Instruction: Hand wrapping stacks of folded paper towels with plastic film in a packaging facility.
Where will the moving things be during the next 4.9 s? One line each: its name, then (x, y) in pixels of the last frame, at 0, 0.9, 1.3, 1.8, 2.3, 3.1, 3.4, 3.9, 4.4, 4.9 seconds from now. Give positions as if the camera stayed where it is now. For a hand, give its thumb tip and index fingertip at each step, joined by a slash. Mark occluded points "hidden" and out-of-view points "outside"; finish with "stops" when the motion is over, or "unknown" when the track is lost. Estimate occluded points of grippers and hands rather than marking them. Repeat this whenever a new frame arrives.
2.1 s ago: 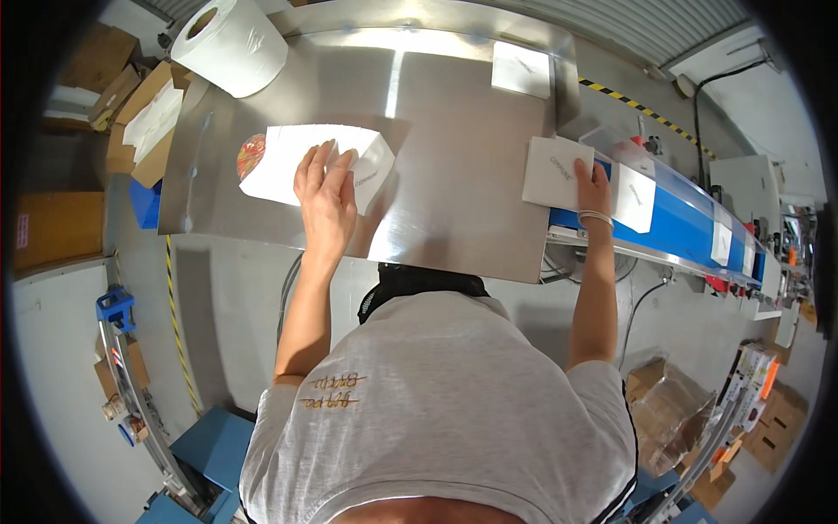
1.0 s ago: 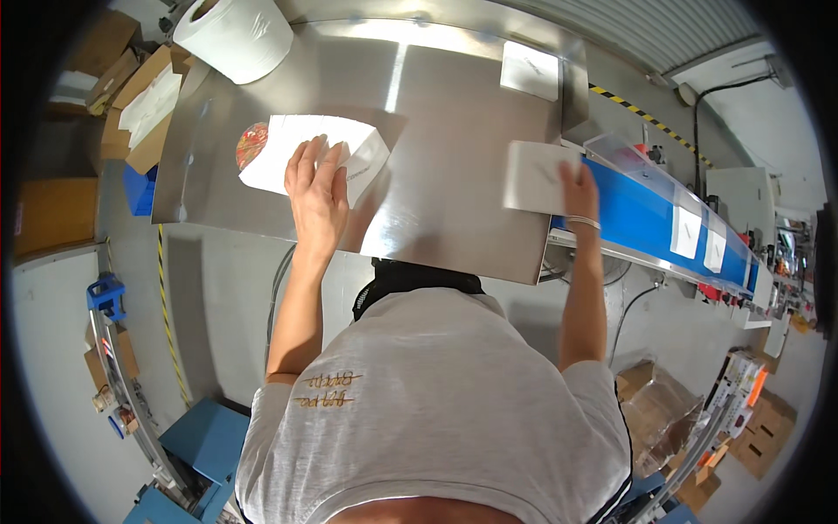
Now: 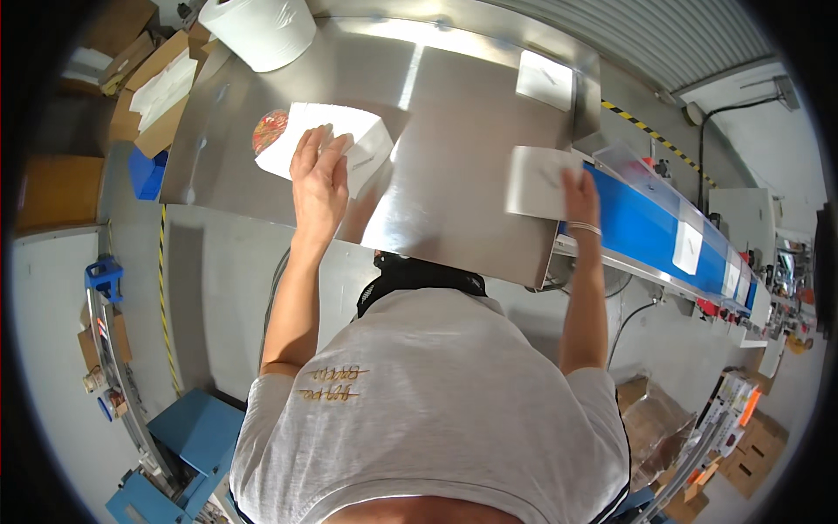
stack of folded white paper towels: (325, 147) (325, 147) (325, 147) (325, 147) (325, 147) (325, 147) (325, 147) (325, 147) (318, 139) (496, 208)
small bundle of folded white paper towels: (542, 183) (712, 263) (712, 263) (712, 263) (712, 263) hidden hidden hidden hidden hidden
small bundle of folded white paper towels: hidden (494, 176) (585, 197) (664, 251) (664, 251) (664, 251) (664, 251) hidden hidden hidden
small bundle of folded white paper towels: hidden hidden hidden (363, 154) (589, 192) (685, 257) stops
small bundle of folded white paper towels: hidden hidden hidden hidden hidden (491, 176) (595, 192) (722, 268) stops
small bundle of folded white paper towels: hidden hidden hidden hidden hidden hidden hidden (338, 146) (458, 169) (633, 217)
left hand: (337, 162)/(345, 139) (329, 158)/(335, 131) (334, 159)/(343, 138) (343, 157)/(331, 125) (319, 158)/(326, 137) (306, 154)/(307, 130) (312, 154)/(319, 132) (323, 158)/(329, 140) (307, 152)/(297, 131) (464, 219)/(468, 193)
right hand: (562, 173)/(566, 178) (515, 158)/(515, 154) (589, 183)/(619, 174) (389, 152)/(392, 133) (607, 190)/(629, 189) (508, 159)/(509, 154) (606, 186)/(630, 185) (372, 141)/(372, 114) (471, 151)/(478, 149) (642, 209)/(653, 211)

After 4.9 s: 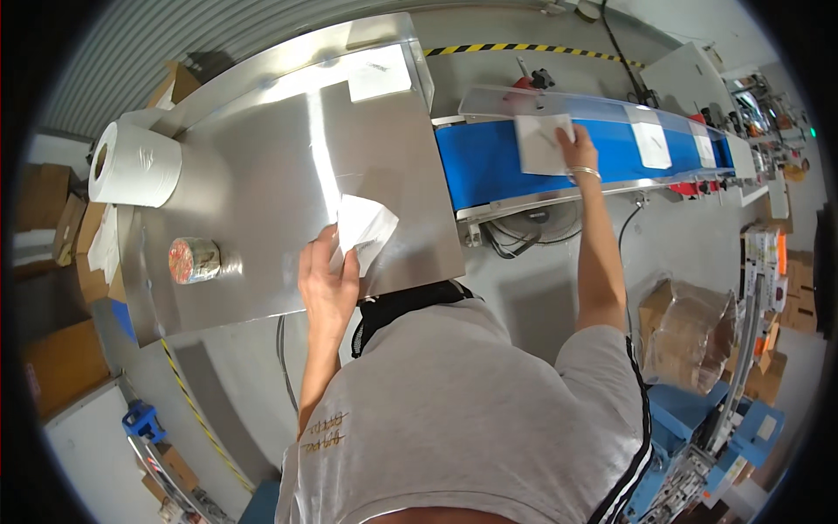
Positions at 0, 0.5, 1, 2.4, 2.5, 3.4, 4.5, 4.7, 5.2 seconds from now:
stack of folded white paper towels: (363, 231) (356, 222) (345, 218) (501, 160) (513, 156) (631, 143) hidden hidden hidden
small bundle of folded white paper towels: (543, 144) (578, 143) (578, 143) hidden hidden hidden hidden hidden hidden
small bundle of folded white paper towels: hidden hidden (375, 218) (637, 144) (637, 144) (637, 144) hidden hidden hidden
left hand: (346, 254)/(334, 231) (354, 247)/(350, 220) (359, 247)/(360, 223) (349, 233)/(340, 217) (347, 234)/(340, 220) (357, 227)/(359, 224) (369, 208)/(370, 198) (411, 272)/(416, 260) (473, 372)/(479, 366)
right hand: (553, 130)/(568, 124) (434, 180)/(432, 148) (392, 222)/(378, 196) (514, 139)/(516, 137) (527, 136)/(531, 134) (476, 274)/(478, 275) (417, 373)/(418, 370) (405, 402)/(408, 401) (465, 437)/(466, 432)

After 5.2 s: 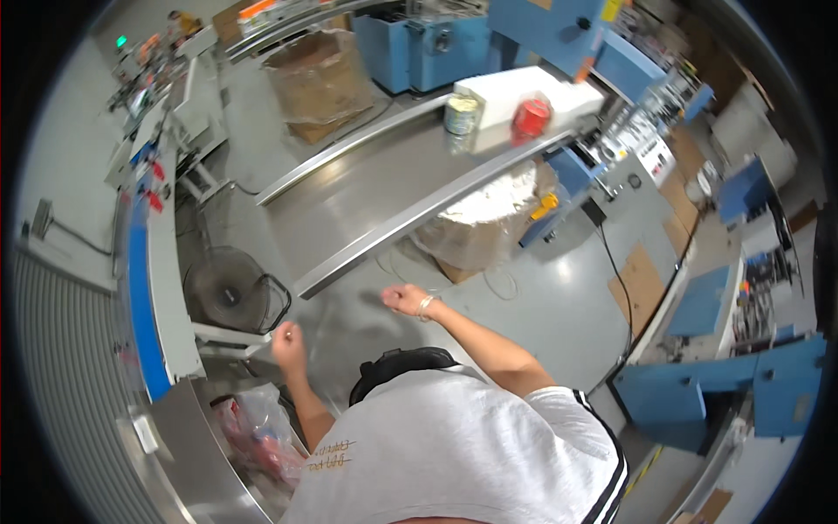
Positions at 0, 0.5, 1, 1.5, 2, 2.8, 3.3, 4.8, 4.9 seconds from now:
left hand: (295, 328)/(290, 323) (241, 407)/(239, 405) (252, 497)/(254, 497) (252, 504)/(255, 502) (254, 512)/(256, 510) (245, 509)/(247, 507) stops
right hand: (391, 302)/(391, 302) (324, 353)/(322, 352) (248, 447)/(247, 446) (217, 465)/(216, 462) (224, 464)/(218, 464) (220, 461)/(215, 458) stops

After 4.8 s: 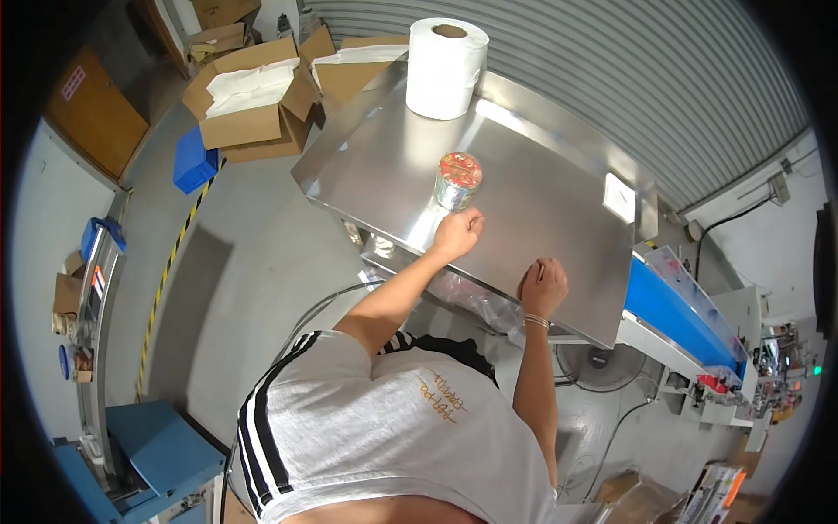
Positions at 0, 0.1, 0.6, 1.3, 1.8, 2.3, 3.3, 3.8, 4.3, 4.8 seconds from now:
round tin can with red patterned lid: (457, 179) (457, 179) (457, 179) (457, 179) (457, 179) (457, 179) (456, 174) (453, 185) (475, 195) (486, 206)

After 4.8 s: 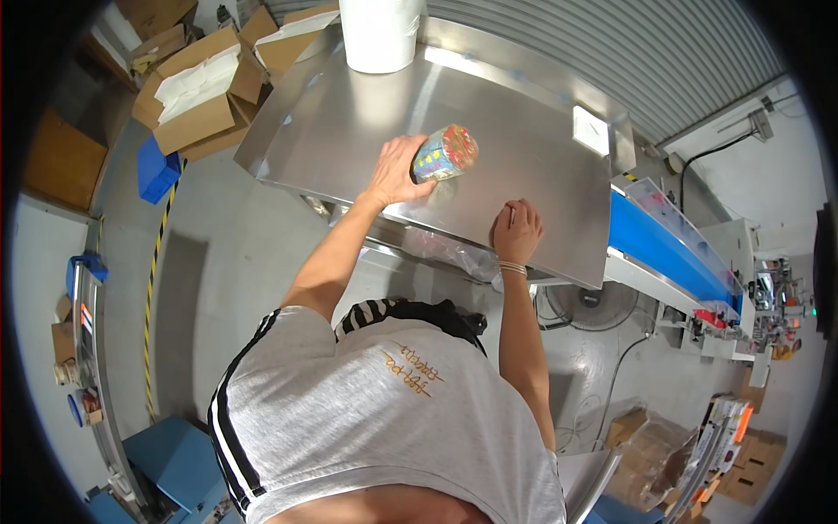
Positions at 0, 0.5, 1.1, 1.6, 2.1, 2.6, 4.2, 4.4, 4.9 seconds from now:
round tin can with red patterned lid: (444, 155) (459, 156) (469, 161) (467, 161) (465, 163) (465, 164) stops
left hand: (432, 181)/(426, 136) (443, 180)/(447, 139) (451, 181)/(450, 134) (452, 183)/(444, 131) (438, 157)/(429, 131) (435, 157)/(437, 152) (434, 163)/(438, 145) (436, 155)/(438, 143) (448, 166)/(441, 143)
right hand: (508, 210)/(511, 205) (508, 210)/(511, 206) (508, 210)/(510, 206) (507, 209)/(511, 204) (483, 199)/(489, 181) (470, 204)/(491, 177) (485, 203)/(487, 188) stops

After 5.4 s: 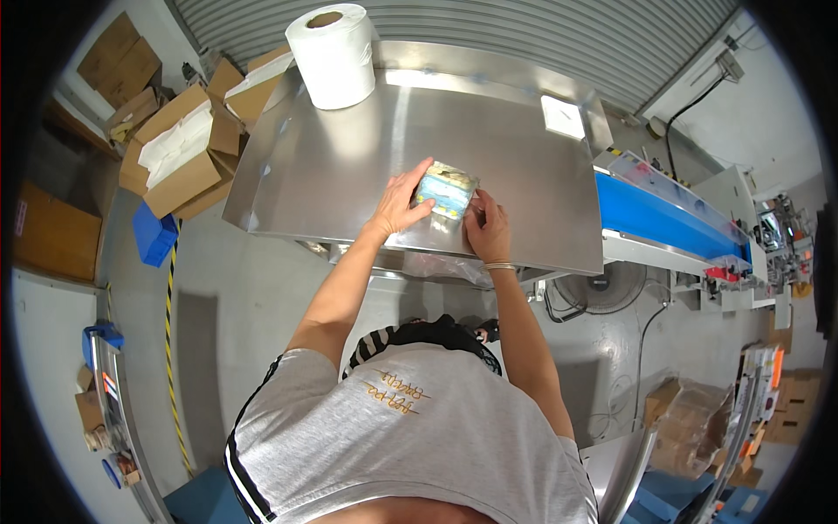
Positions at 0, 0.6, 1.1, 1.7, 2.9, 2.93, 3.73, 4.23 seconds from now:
round tin can with red patterned lid: (446, 190) (450, 194) (447, 187) (416, 159) (413, 165) (413, 165) (399, 159) (393, 157)
left hand: (434, 205)/(427, 159) (447, 216)/(439, 167) (448, 216)/(433, 164) (427, 181)/(388, 153) (426, 193)/(383, 154) (427, 191)/(381, 153) (407, 186)/(368, 155) (392, 188)/(363, 158)

